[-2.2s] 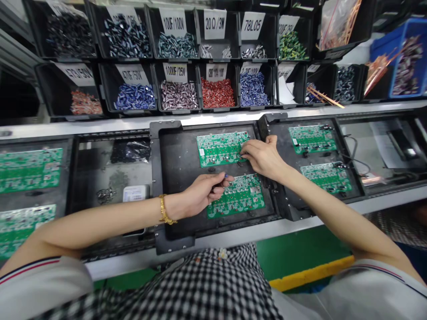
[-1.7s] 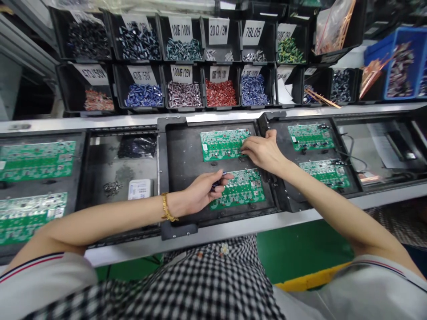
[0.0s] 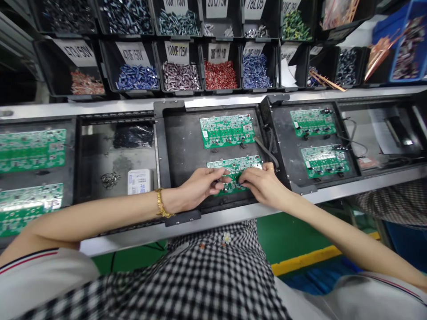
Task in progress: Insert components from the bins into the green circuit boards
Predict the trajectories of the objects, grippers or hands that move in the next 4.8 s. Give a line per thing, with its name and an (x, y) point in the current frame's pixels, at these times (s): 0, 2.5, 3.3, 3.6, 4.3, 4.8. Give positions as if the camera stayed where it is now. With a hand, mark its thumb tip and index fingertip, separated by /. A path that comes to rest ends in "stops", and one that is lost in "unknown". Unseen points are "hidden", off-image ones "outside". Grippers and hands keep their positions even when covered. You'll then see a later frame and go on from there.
left hand: (225, 170)/(230, 176) (190, 28)/(207, 55) (259, 157)/(251, 181) (243, 175)/(249, 177) (248, 162)/(250, 173) (255, 168)/(255, 175)
right hand: (248, 181)/(241, 185) (259, 178)/(256, 181) (253, 168)/(251, 171) (260, 156)/(255, 160) (254, 160)/(252, 162) (262, 156)/(259, 159)

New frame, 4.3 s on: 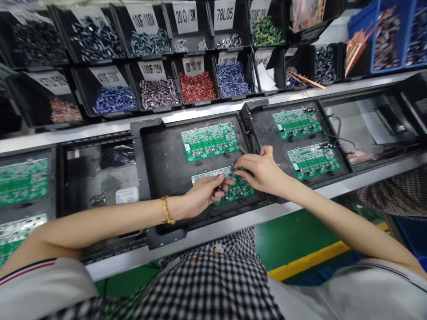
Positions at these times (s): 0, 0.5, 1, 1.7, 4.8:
left hand: (229, 174)/(232, 185) (236, 180)/(238, 187) (230, 174)/(234, 185) (230, 165)/(231, 185) unknown
right hand: (237, 170)/(236, 172) (244, 165)/(243, 168) (243, 167)/(243, 170) (238, 169)/(239, 169) (234, 69)/(234, 80)

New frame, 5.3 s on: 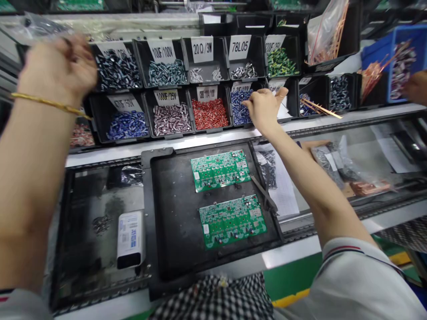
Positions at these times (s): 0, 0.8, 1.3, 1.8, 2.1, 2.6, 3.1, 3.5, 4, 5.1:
left hand: (85, 49)/(84, 33) (230, 141)/(241, 139) (239, 165)/(247, 177) (227, 170)/(236, 169) (234, 168)/(241, 179) (245, 213)/(249, 226) (247, 209)/(251, 208) (244, 203)/(244, 213) (242, 208)/(247, 212) (141, 85)/(138, 89)
right hand: (241, 96)/(246, 104) (245, 139)/(242, 141) (240, 150)/(238, 153) (240, 151)/(239, 156) (239, 173)/(237, 174) (257, 197)/(252, 202) (256, 196)/(252, 202) (253, 200)/(251, 202) (259, 193)/(253, 198) (247, 147)/(245, 150)

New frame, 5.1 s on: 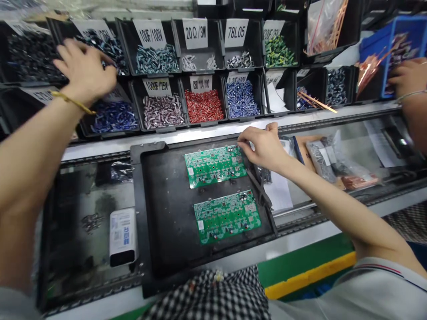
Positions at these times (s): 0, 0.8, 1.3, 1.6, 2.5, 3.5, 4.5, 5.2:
handful of small dark capacitors: hidden (116, 62) (85, 33) (201, 163) (211, 184) (192, 199) (202, 221) (214, 224)
left hand: (127, 73)/(125, 78) (119, 62)/(120, 66) (94, 24)/(117, 31) (207, 138)/(210, 152) (224, 169)/(226, 178) (196, 183)/(200, 192) (212, 198)/(212, 216) (227, 213)/(232, 220)
right hand: (242, 142)/(240, 145) (235, 143)/(236, 146) (233, 142)/(235, 147) (232, 144)/(233, 149) (239, 151)/(237, 150) (200, 183)/(202, 183) (213, 211)/(213, 208) (253, 199)/(253, 198)

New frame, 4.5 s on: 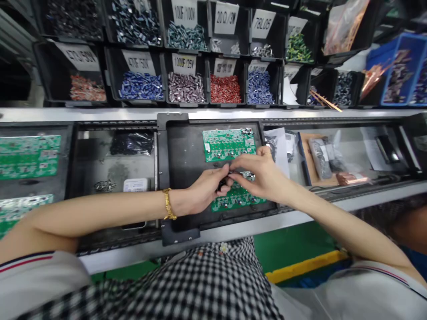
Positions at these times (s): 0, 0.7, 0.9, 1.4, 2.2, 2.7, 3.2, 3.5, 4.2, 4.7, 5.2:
black tray with two green circuit boards: (219, 176) (219, 176) (219, 176) (219, 176) (219, 176) (240, 169) (316, 163) (325, 160) stops
black tray with two green circuit boards: (28, 187) (28, 187) (28, 187) (28, 187) (62, 189) (109, 184) (224, 176) stops
handful of small dark capacitors: (222, 182) (229, 191) (229, 193) hidden hidden hidden hidden hidden (247, 154) (231, 155) (232, 154)
left hand: (233, 163)/(232, 179) (241, 182)/(246, 188) (241, 182)/(246, 189) (231, 196)/(230, 212) (157, 220)/(140, 228) (206, 216)/(188, 219) (203, 173)/(210, 169) (228, 137)/(235, 144) (254, 137)/(249, 156) (237, 147)/(245, 147) (234, 146)/(241, 147)
right hand: (233, 174)/(231, 174) (264, 175)/(262, 176) (262, 176)/(261, 176) (235, 194)/(234, 193) (218, 199)/(218, 199) (220, 196)/(225, 187) (277, 156)/(272, 134) (260, 154)/(260, 134) (262, 147)/(252, 152) (265, 131)/(262, 132) (257, 133)/(257, 133)

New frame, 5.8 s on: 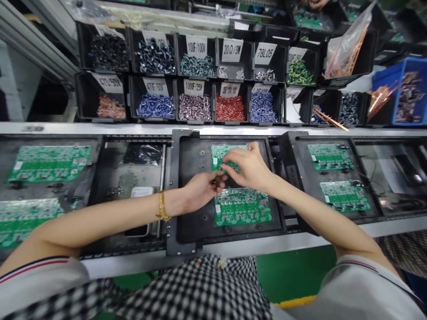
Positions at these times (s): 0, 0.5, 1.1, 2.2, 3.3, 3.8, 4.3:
handful of small dark capacitors: (216, 181) (207, 192) (207, 193) (236, 206) hidden hidden hidden
left hand: (220, 175)/(225, 176) (219, 178)/(218, 191) (213, 179)/(220, 185) (250, 198)/(250, 206) (254, 196)/(253, 209) (244, 108)/(244, 105) (236, 81)/(241, 79)
right hand: (224, 166)/(224, 167) (216, 163)/(219, 163) (217, 163)/(219, 163) (271, 192)/(265, 193) (261, 198)/(261, 195) (236, 209)/(234, 209) (223, 213)/(221, 215)

